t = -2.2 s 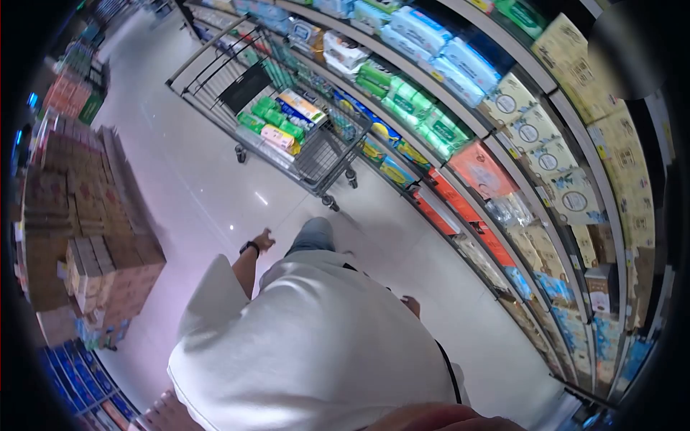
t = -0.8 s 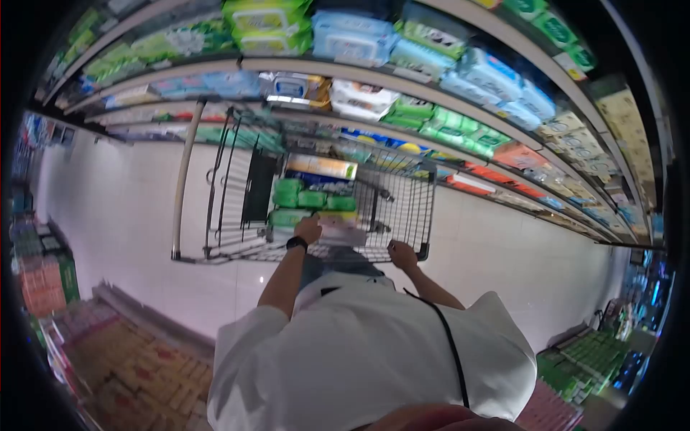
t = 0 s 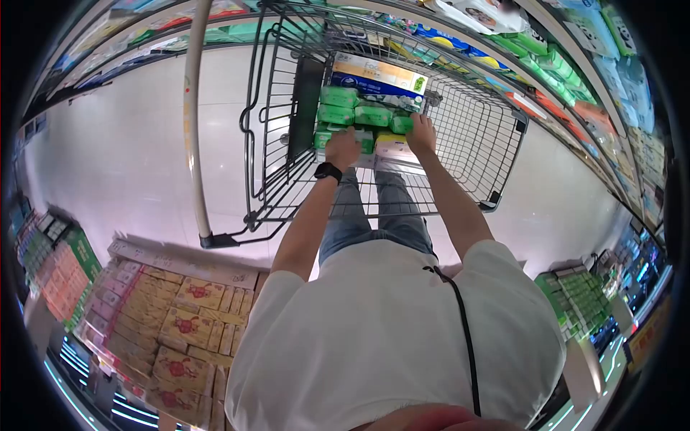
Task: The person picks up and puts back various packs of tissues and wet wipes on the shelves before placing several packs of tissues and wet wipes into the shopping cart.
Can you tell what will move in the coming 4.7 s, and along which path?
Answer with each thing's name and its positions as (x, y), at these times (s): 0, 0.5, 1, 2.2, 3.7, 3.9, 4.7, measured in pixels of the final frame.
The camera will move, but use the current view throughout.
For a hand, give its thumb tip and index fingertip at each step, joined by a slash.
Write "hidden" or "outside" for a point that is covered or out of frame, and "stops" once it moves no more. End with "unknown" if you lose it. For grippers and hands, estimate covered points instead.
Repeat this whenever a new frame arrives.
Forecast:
metal shopping cart: (372, 124) (372, 124) (372, 124) (372, 124) (372, 124) (372, 124) (349, 177)
green wet wipes pack: (404, 125) (405, 119) (518, 225) (588, 206) hidden hidden hidden
left hand: (358, 145)/(351, 136) (368, 174)/(369, 165) (496, 231)/(492, 227) (601, 218)/(600, 203) (504, 237)/(501, 231) (409, 286)/(408, 287) (337, 303)/(336, 296)
right hand: (410, 131)/(413, 117) (408, 135)/(415, 115) (524, 267)/(551, 247) (594, 220)/(596, 207) (516, 244)/(513, 246) (509, 251)/(505, 252) (430, 223)/(431, 219)

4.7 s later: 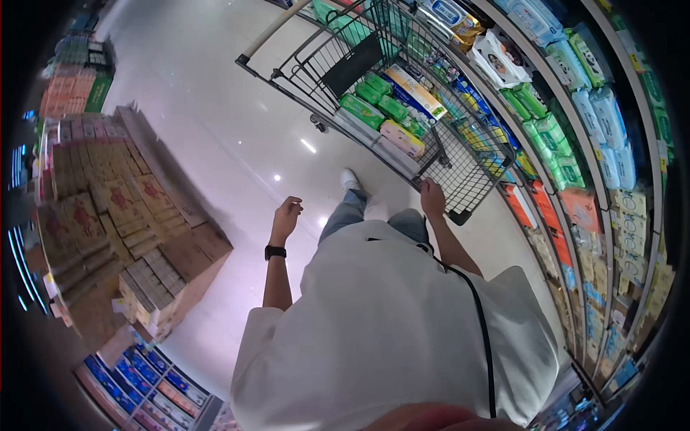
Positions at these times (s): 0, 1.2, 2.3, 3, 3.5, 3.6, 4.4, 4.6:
metal shopping cart: (386, 108) (350, 71) stops
green wet wipes pack: (392, 108) (388, 117) (459, 143) (567, 237) (623, 159) (637, 154) (650, 112) (649, 103)
left hand: (301, 206)/(303, 203) (370, 105)/(380, 90) (475, 111)/(478, 111) (590, 263)/(609, 269) (663, 194)/(659, 189) unknown
right hand: (425, 183)/(425, 184) (400, 117)/(407, 105) (489, 165)/(514, 144) (590, 280)/(607, 276) (650, 234)/(661, 231) unknown

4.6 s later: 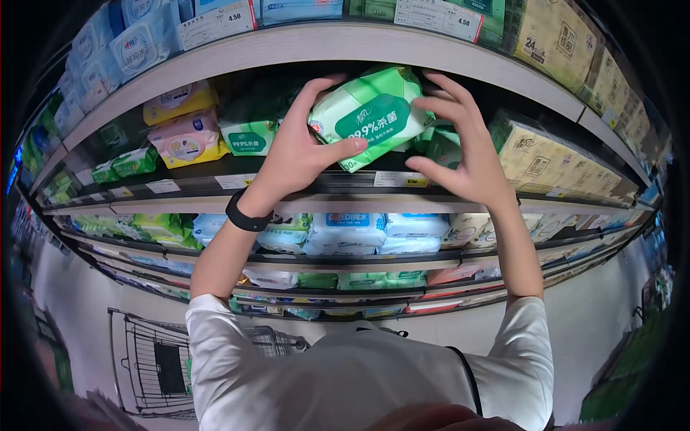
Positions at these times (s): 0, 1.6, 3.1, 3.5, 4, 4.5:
green wet wipes pack: (369, 117) (390, 147) stops
green wet wipes pack: (196, 364) (196, 364) (196, 364) (196, 364) (201, 363) (185, 380)
left hand: (368, 147)/(349, 88) outside outside (169, 388)/(170, 386) (192, 364)/(191, 355) (161, 367)/(173, 372)
right hand: (414, 156)/(419, 104) (429, 374)/(426, 376) (224, 424)/(224, 425) (202, 389)/(203, 391) (196, 364)/(193, 354) (182, 391)/(170, 378)

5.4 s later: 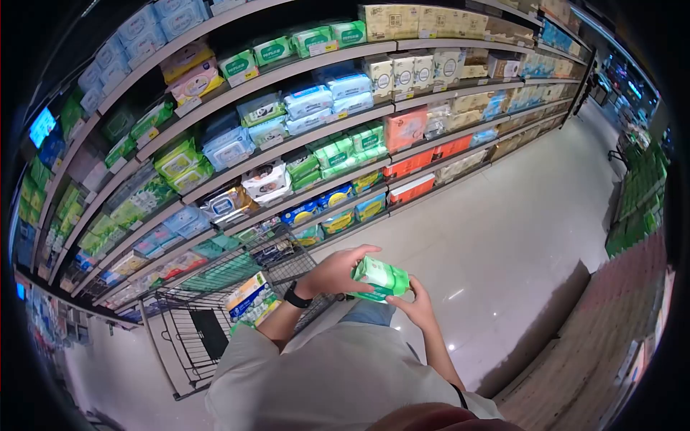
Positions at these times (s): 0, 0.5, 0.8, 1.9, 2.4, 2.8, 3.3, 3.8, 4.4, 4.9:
metal shopping cart: (226, 312) (226, 312) (226, 312) (226, 312) (226, 312) (238, 324) (229, 315) (235, 314) stops
green wet wipes pack: (381, 277) (327, 140) (259, 34) (274, 54) stops
green wet wipes pack: (239, 329) (239, 329) (239, 329) (239, 329) (239, 329) (239, 329) (239, 329) (241, 327) (238, 313) (226, 302)
left hand: (370, 290)/(381, 251) (309, 144)/(308, 113) (253, 46)/(236, 29) (352, 317)/(350, 318) (370, 387)/(371, 387) (336, 422)/(337, 419) (207, 346)/(209, 344) (232, 321)/(230, 326) (213, 322)/(217, 320) (212, 312)/(216, 297)
right hand: (388, 299)/(395, 280) (333, 150)/(337, 130) (278, 35)/(278, 17) (420, 176)/(420, 179) (313, 227)/(315, 233) (297, 316)/(299, 311) (281, 297)/(284, 295) (237, 315)/(241, 318) (239, 308)/(242, 305) (214, 307)/(217, 279)

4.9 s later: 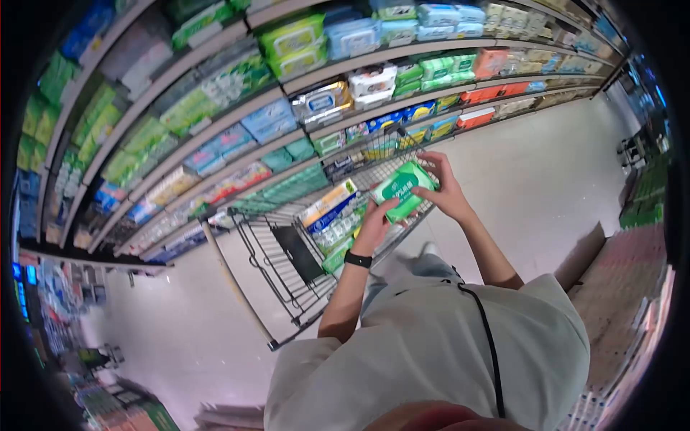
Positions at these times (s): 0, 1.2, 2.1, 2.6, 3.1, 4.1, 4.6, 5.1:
green wet wipes pack: (403, 191) (481, 151) outside outside stops
left hand: (396, 202)/(389, 185) (499, 125)/(493, 119) outside (460, 154)/(451, 153) (534, 300)/(532, 303) (344, 317)/(342, 314) (331, 273)/(331, 276) (328, 274)/(327, 274)
right hand: (414, 191)/(425, 154) (510, 138)/(506, 130) outside (511, 132)/(511, 135) (499, 159)/(501, 161) (424, 202)/(424, 203) (411, 189)/(411, 194) (412, 193)/(419, 192)

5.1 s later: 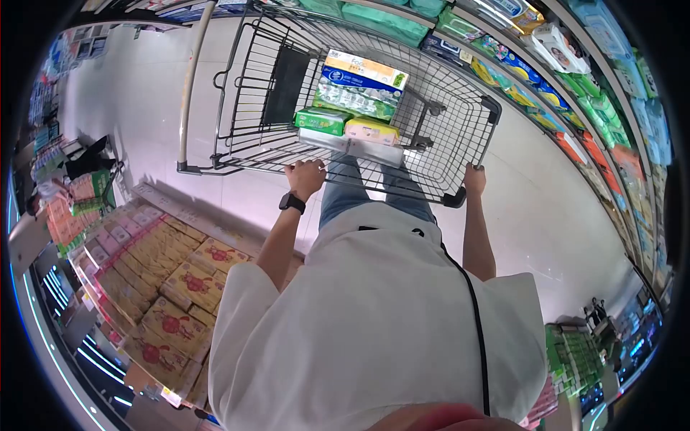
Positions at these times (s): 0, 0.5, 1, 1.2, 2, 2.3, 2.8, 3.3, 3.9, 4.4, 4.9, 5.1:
metal shopping cart: (350, 108) (347, 78) stops
pink and yellow wipes pack: (372, 131) (376, 141) (377, 135) (414, 132) (617, 287) (651, 243) hidden hidden hidden hidden hidden hidden
left hand: (321, 172)/(320, 168) (356, 125)/(367, 113) (364, 114)/(369, 100) (410, 118)/(405, 103) (613, 330)/(635, 336) unknown
right hand: (470, 164)/(476, 168) (383, 140)/(389, 118) (398, 124)/(398, 116) (451, 124)/(448, 124) (608, 336)/(628, 356) (647, 298)/(653, 310) unknown

